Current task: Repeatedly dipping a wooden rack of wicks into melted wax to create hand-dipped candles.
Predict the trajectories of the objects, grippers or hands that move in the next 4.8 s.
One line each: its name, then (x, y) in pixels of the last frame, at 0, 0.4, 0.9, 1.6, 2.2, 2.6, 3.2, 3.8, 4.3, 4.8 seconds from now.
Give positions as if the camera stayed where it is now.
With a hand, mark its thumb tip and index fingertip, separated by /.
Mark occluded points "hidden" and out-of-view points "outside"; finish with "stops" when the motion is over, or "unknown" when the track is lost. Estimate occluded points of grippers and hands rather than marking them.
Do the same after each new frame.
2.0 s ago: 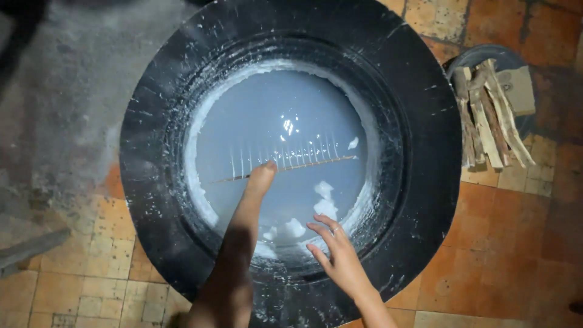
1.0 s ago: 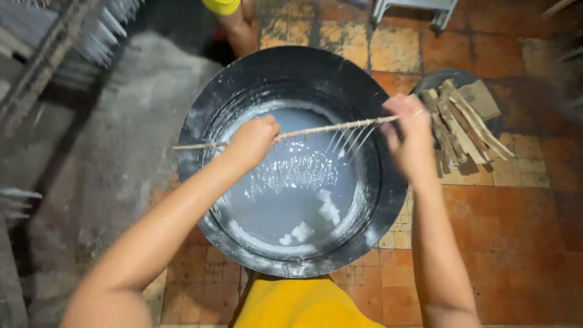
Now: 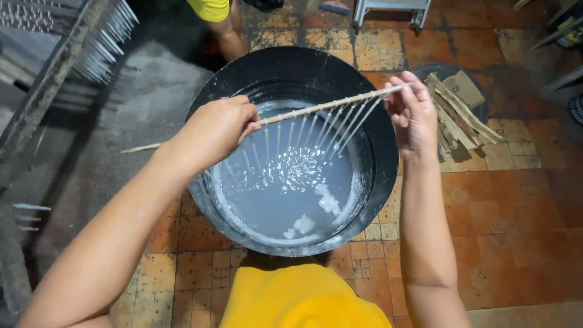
wooden stick with hanging wicks: (273, 119) (275, 125) (281, 147) (284, 169) (279, 129) (283, 129) (291, 134) (297, 147) (280, 128) (280, 152)
left hand: (255, 126)/(250, 128) (268, 131)/(261, 128) (273, 150)/(273, 153) (270, 178)/(277, 174) (269, 127)/(270, 130) (266, 122)/(269, 131) (258, 141)/(255, 135) (300, 154)/(291, 145) (283, 132)/(278, 127) (277, 155)/(280, 152)
right hand: (403, 86)/(405, 74) (372, 133)/(379, 123) (326, 172)/(328, 165) (307, 176)/(308, 169) (309, 130)/(307, 112) (320, 130)/(313, 122) (331, 137)/(319, 127) (323, 150)/(316, 143) (312, 147)/(305, 128) (305, 177)/(302, 166)

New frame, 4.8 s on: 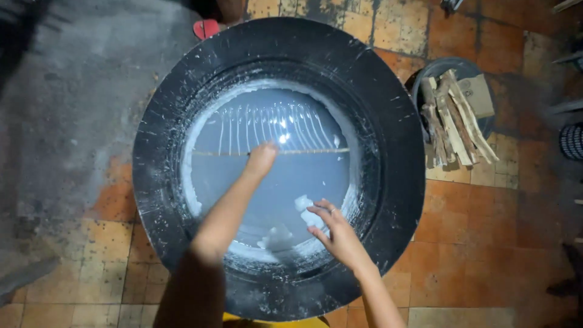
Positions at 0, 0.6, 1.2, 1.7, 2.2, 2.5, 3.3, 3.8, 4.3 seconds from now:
wooden stick with hanging wicks: (273, 151) (270, 170) (285, 153) (309, 220) (298, 249) (297, 251) (300, 247) (278, 188) (264, 146)
left hand: (269, 154)/(274, 152) (258, 178)/(266, 175) (286, 158)/(280, 154) (314, 224)/(303, 213) (327, 248)/(297, 232) (304, 247)/(284, 234) (304, 251)/(301, 245) (281, 191)/(277, 186) (254, 150)/(264, 144)
right hand: (310, 229)/(307, 210) (297, 229)/(295, 213) (333, 207)/(333, 190) (367, 246)/(372, 227) (375, 280)/(367, 270) (377, 282)/(368, 278) (358, 265)/(357, 254) (337, 241)/(335, 224) (293, 238)/(290, 225)

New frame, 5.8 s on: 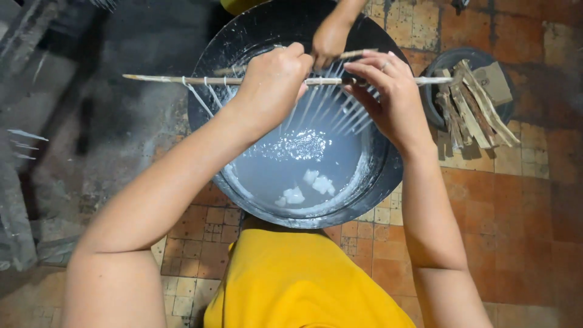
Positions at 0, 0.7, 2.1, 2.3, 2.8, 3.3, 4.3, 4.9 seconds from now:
wooden stick with hanging wicks: (296, 81) (294, 105) (310, 130) (309, 121) (293, 104) (290, 141) (303, 87) (285, 111)
left hand: (302, 86)/(300, 76) (317, 111)/(307, 106) (332, 137)/(323, 129) (322, 126)/(316, 122) (301, 107)/(297, 106) (298, 142)/(295, 142) (322, 89)/(314, 86) (312, 115)/(302, 108)
right hand: (346, 88)/(346, 67) (362, 112)/(354, 97) (365, 136)/(360, 129) (351, 130)/(348, 117) (343, 148)/(339, 137) (329, 154)/(326, 147) (342, 196)/(336, 190) unknown

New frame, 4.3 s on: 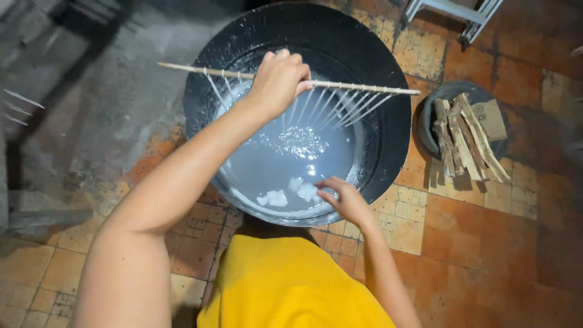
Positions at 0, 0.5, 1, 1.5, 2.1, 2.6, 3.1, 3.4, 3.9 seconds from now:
wooden stick with hanging wicks: (293, 82) (270, 99) (285, 115) (297, 96) (284, 128) (283, 128) (284, 63) (274, 35) (277, 37)
left hand: (312, 87)/(304, 83) (295, 106)/(286, 98) (305, 122)/(295, 114) (312, 98)/(305, 94) (290, 131)/(288, 129) (288, 129)/(284, 130) (302, 73)/(294, 67) (308, 49)/(300, 37) (314, 50)/(301, 32)

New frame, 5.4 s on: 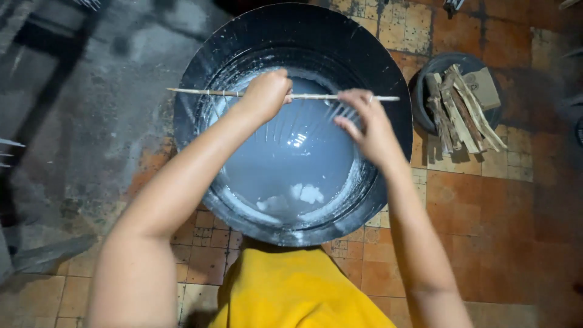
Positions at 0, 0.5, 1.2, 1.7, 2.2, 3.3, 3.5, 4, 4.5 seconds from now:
wooden stick with hanging wicks: (286, 96) (281, 123) (278, 131) (279, 87) (297, 105) (301, 138) (307, 144) (315, 154) (290, 123)
left hand: (289, 101)/(283, 96) (275, 126)/(273, 125) (273, 133)/(270, 135) (285, 91)/(277, 90) (306, 105)/(293, 94) (308, 150)/(286, 128) (281, 146)/(267, 142) (322, 163)/(315, 153) (293, 128)/(293, 124)
right hand: (335, 123)/(336, 100) (320, 172)/(319, 161) (318, 173)/(315, 162) (344, 111)/(347, 89) (377, 115)/(377, 91) (399, 152)/(390, 136) (402, 156)/(392, 141) (388, 169)/(377, 156) (338, 172)/(338, 151)

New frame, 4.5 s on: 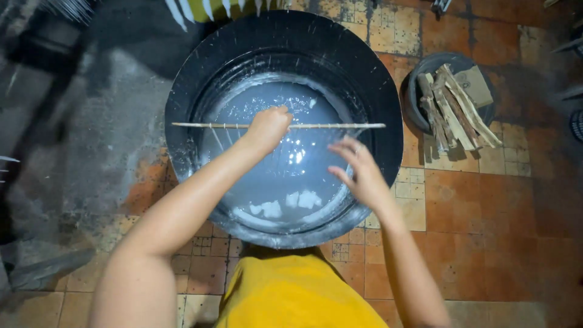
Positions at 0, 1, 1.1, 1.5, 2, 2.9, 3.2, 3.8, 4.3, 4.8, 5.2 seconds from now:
wooden stick with hanging wicks: (281, 126) (278, 155) (279, 147) (283, 122) (279, 105) (283, 129) (284, 134) (285, 150) (276, 126) (274, 144) (275, 163)
left hand: (284, 131)/(284, 126) (270, 158)/(275, 157) (275, 151)/(276, 150) (283, 127)/(280, 122) (290, 109)/(280, 98) (256, 132)/(243, 130) (293, 147)/(277, 125) (296, 159)/(287, 152) (278, 127)/(277, 125) (273, 143)/(272, 145) (268, 169)/(274, 165)
right hand: (329, 171)/(328, 150) (302, 194)/(300, 181) (304, 192)/(302, 179) (331, 137)/(331, 119) (350, 118)/(346, 101) (371, 137)/(359, 122) (369, 142)/(359, 125) (359, 157)/(347, 145) (339, 164)/(335, 148) (316, 166)/(314, 158) (303, 171)/(299, 165)

